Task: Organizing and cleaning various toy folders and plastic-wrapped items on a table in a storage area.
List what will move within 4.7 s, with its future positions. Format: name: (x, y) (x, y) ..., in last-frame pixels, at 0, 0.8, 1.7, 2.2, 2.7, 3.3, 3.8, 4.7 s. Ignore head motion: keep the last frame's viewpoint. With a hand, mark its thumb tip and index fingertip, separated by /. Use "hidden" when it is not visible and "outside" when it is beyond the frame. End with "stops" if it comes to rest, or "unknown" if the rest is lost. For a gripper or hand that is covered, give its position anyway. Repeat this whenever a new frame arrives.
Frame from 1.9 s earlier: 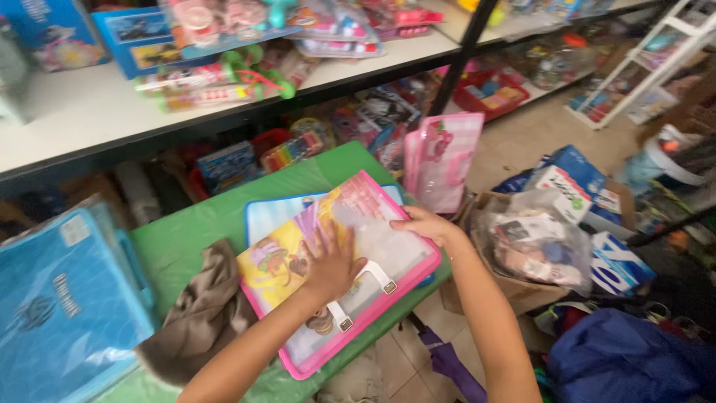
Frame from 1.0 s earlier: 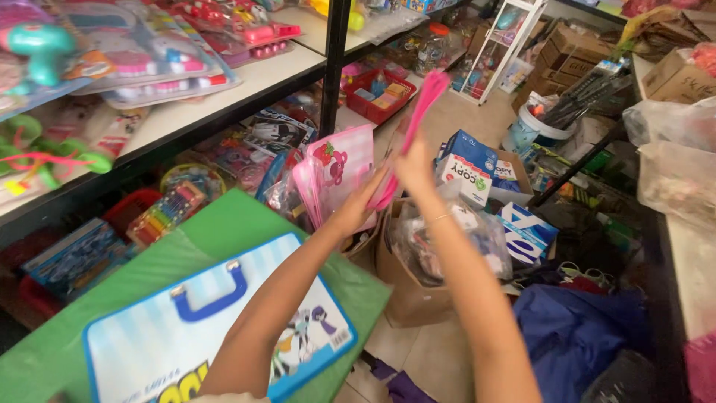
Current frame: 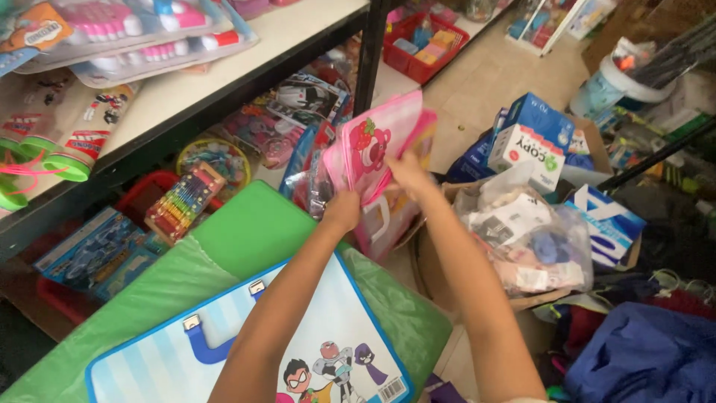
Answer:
pink princess folder: (397, 193) (418, 201) (368, 185) (369, 185) (370, 169) (365, 200) stops
blue Teen Titans Go folder: (252, 353) (252, 353) (252, 353) (252, 353) (252, 353) (252, 353) (252, 353) (272, 332)
left hand: (354, 210)/(365, 182) (358, 215)/(360, 215) (331, 160)/(344, 137) (331, 161)/(337, 139) (340, 186)/(341, 162) outside outside outside
right hand: (385, 156)/(387, 151) (359, 261)/(373, 228) (355, 254)/(368, 232) (363, 260)/(375, 235) (387, 216)/(390, 203) outside outside outside

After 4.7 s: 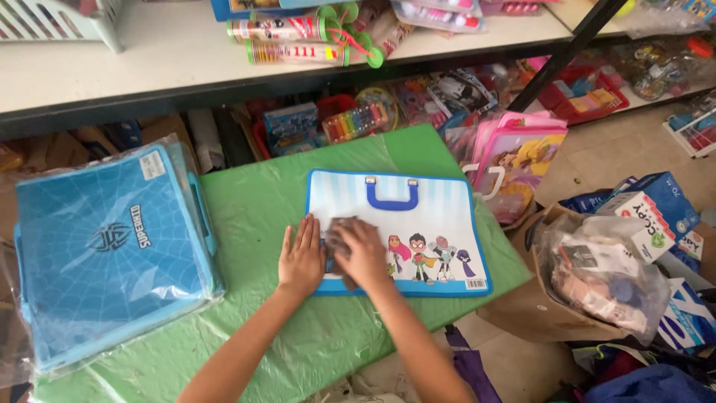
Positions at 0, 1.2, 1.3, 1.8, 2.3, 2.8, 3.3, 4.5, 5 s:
blue Teen Titans Go folder: (396, 233) (387, 241) (388, 242) (384, 247) (382, 247) (384, 239) (396, 235) stops
brown cleaning cloth: (341, 249) (398, 257) (429, 232) (418, 215) (443, 226) (403, 261) (381, 253) (334, 231) (360, 275)
left hand: (323, 247)/(313, 220) (362, 177)/(362, 169) (364, 169)/(363, 167) (365, 180)/(377, 166) (366, 182)/(376, 170) (360, 205)/(358, 170) (353, 266)/(328, 227) (355, 287)/(353, 246) (352, 284)/(349, 245)
right hand: (337, 252)/(338, 227) (387, 253)/(388, 238) (423, 223)/(437, 205) (417, 212)/(417, 190) (435, 231)/(437, 205) (396, 256)/(396, 232) (377, 251)/(372, 225) (319, 233)/(311, 217) (338, 269)/(334, 240)

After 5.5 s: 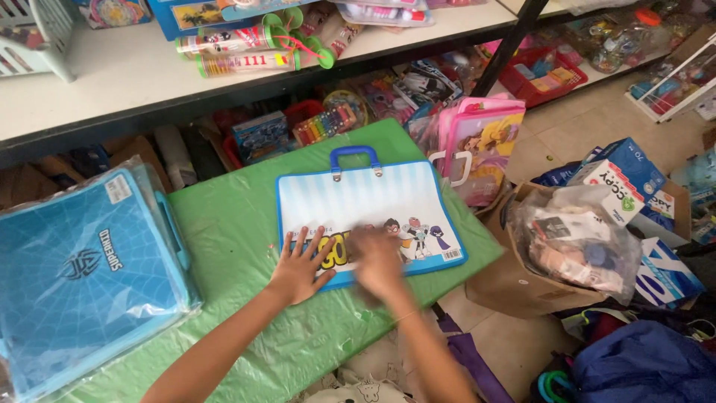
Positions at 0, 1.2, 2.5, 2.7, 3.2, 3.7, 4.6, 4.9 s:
blue Teen Titans Go folder: (367, 224) (369, 110) (378, 255) (377, 257) (376, 252) (377, 256) (374, 264) (369, 261)
brown cleaning cloth: (371, 260) (514, 241) (345, 209) (349, 214) (311, 213) (294, 221) (355, 264) (429, 209)
left hand: (333, 273)/(330, 239) (317, 153)/(306, 154) (314, 263)/(299, 232) (312, 265)/(297, 234) (324, 275)/(293, 234) (323, 282)/(304, 242) (317, 268)/(312, 236) (317, 268)/(310, 235)
right hand: (367, 258)/(355, 235) (550, 252)/(543, 230) (336, 220)/(333, 209) (355, 239)/(342, 229) (311, 237)/(302, 221) (294, 248)/(283, 221) (354, 301)/(342, 279) (419, 208)/(426, 192)

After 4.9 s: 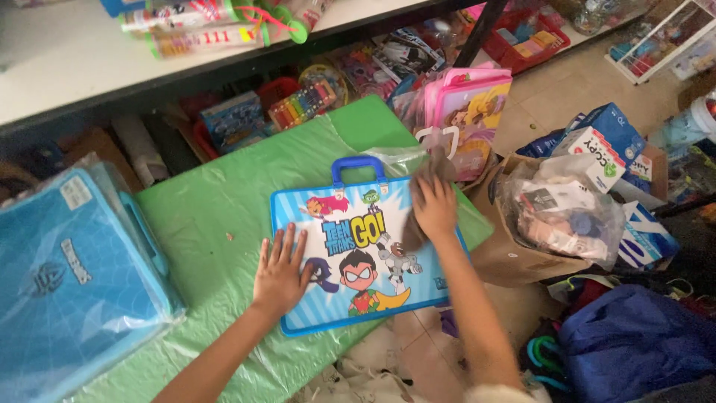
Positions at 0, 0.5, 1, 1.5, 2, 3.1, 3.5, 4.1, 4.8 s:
blue Teen Titans Go folder: (367, 253) (372, 254) (370, 250) (397, 259) (570, 94) (459, 124) (482, 139) (444, 127) (450, 122)
brown cleaning cloth: (427, 196) (298, 245) (217, 254) stops
left hand: (312, 264)/(302, 230) (304, 261)/(284, 220) (370, 306)/(367, 273) (434, 312)/(467, 283) (516, 99)/(519, 77) (431, 121)/(430, 115) (453, 119)/(450, 115) (423, 125)/(412, 119) (429, 123)/(417, 121)
right hand: (414, 194)/(421, 177) (315, 247)/(320, 209) (456, 276)/(465, 276) (485, 283)/(474, 272) (565, 133)/(579, 120) (464, 142)/(479, 145) (444, 167)/(463, 174) (428, 180)/(446, 182) (443, 169)/(458, 170)

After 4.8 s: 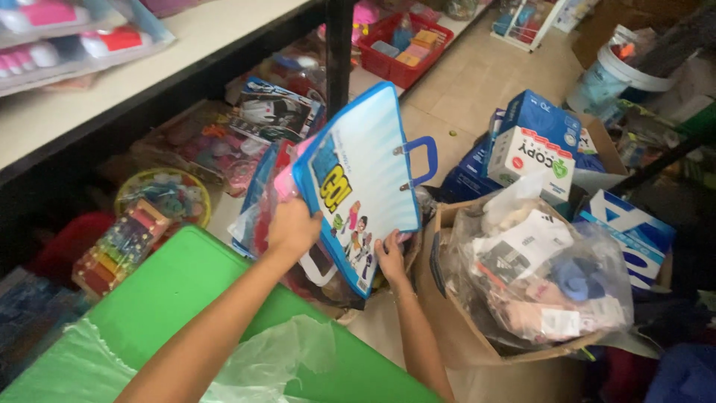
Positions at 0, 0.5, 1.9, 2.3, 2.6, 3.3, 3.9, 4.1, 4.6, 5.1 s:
blue Teen Titans Go folder: (358, 188) (366, 194) (330, 304) stops
left hand: (322, 214)/(305, 214) (326, 197)/(299, 178) outside unknown
right hand: (377, 240)/(397, 229) (364, 281)/(386, 248) outside outside outside outside outside outside outside outside

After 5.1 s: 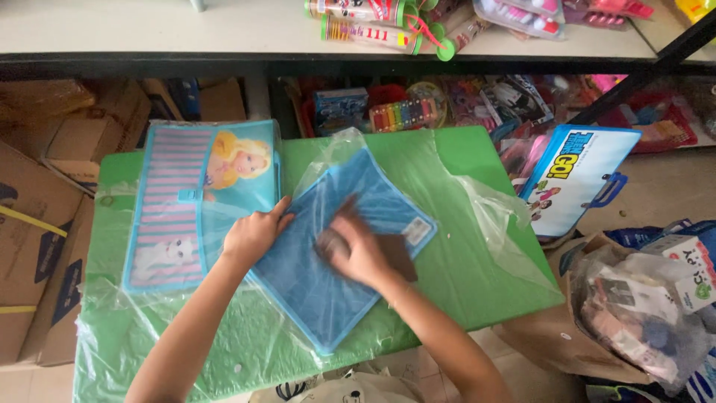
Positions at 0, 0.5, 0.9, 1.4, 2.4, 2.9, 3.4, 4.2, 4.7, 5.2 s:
brown cleaning cloth: (367, 246) (419, 228) (359, 257) (382, 211) (315, 283) (403, 241) (396, 275) (523, 326) stops
plastic-wrapped blue Superkid folder: (338, 246) (339, 247) (337, 251) (335, 258) (338, 251) (335, 248) (336, 245) (341, 176) (402, 177) (382, 249)
left hand: (292, 218)/(286, 197) (292, 221)/(286, 200) (292, 220)/(286, 199) (288, 219)/(286, 204) (285, 215)/(283, 204) (290, 220)/(282, 205) (289, 221)/(279, 202) (329, 205)/(311, 191) (362, 187)/(365, 149) (316, 160)/(315, 152)
right hand: (332, 248)/(334, 222) (401, 214)/(414, 195) (326, 264)/(330, 237) (356, 196)/(369, 162) (279, 279)/(272, 249) (373, 228)/(374, 207) (364, 272)/(362, 254) (386, 242)/(387, 214) (470, 213)/(466, 205) (469, 237)/(473, 223)

